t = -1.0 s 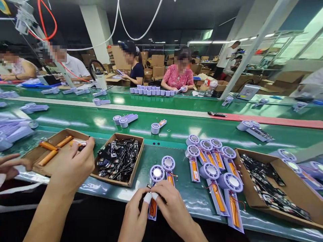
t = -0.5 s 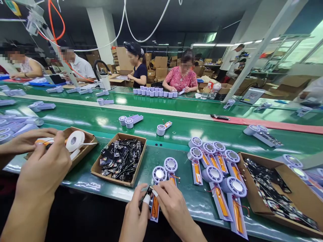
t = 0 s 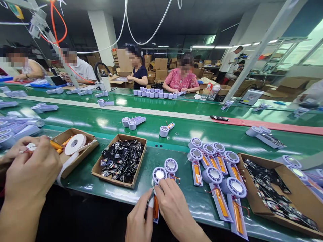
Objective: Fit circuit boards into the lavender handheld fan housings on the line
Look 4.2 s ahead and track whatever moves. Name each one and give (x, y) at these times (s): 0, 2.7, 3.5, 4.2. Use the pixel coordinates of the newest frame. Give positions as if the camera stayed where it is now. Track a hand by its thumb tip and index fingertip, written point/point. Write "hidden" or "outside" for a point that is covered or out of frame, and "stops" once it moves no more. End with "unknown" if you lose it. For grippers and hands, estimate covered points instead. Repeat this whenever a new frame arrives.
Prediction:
right hand: (160, 192)/(156, 197) (175, 195)/(164, 181) (157, 186)/(153, 181) (158, 191)/(152, 194)

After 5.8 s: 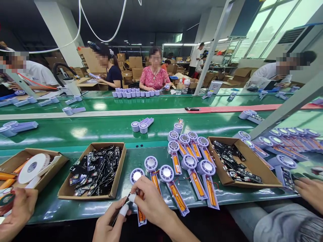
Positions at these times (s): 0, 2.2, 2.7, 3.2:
narrow black circuit board: (123, 204) (119, 204) (121, 208) (123, 211)
right hand: (137, 197)/(132, 196) (133, 197)/(127, 197) (167, 205)/(167, 194) (179, 200)/(174, 203)

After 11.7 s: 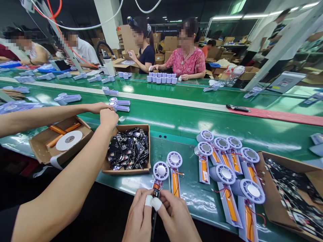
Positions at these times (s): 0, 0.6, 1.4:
lavender fan housing with orange battery: (159, 180) (160, 187) (160, 185)
narrow black circuit board: (155, 205) (168, 215) (186, 203)
left hand: (150, 201)/(157, 191) (160, 195)/(164, 194) (158, 196)/(157, 184)
right hand: (155, 199)/(153, 202) (165, 203)/(162, 212) (176, 197)/(177, 187)

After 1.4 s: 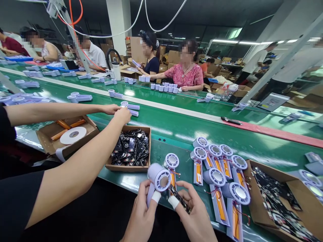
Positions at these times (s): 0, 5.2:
lavender fan housing with orange battery: (157, 182) (156, 169)
narrow black circuit board: (180, 200) (158, 179)

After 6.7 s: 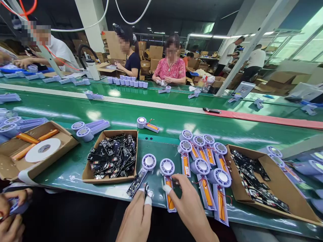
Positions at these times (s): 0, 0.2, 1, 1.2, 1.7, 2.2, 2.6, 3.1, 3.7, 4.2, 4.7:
narrow black circuit board: (146, 191) (153, 190) (150, 184) (150, 186) (151, 196) (152, 192) (155, 189) (156, 190) (153, 193) (153, 191) (157, 187)
left hand: (150, 198)/(153, 192) (157, 192)/(161, 187) (161, 181)/(163, 185) (161, 182)/(162, 191) (153, 184)/(158, 192) (157, 190)/(162, 190) (156, 191)/(161, 197) (157, 190)/(163, 193) (154, 195)/(161, 187) (153, 191)/(157, 184) (160, 189)/(164, 193)
right hand: (172, 185)/(171, 180) (173, 182)/(170, 183) (176, 185)/(168, 177) (169, 189)/(157, 183) (167, 187)/(161, 187) (167, 187)/(161, 192) (166, 186)/(160, 188) (171, 185)/(165, 183) (179, 177)/(175, 175) (169, 186)/(164, 184) (168, 193)/(161, 191)

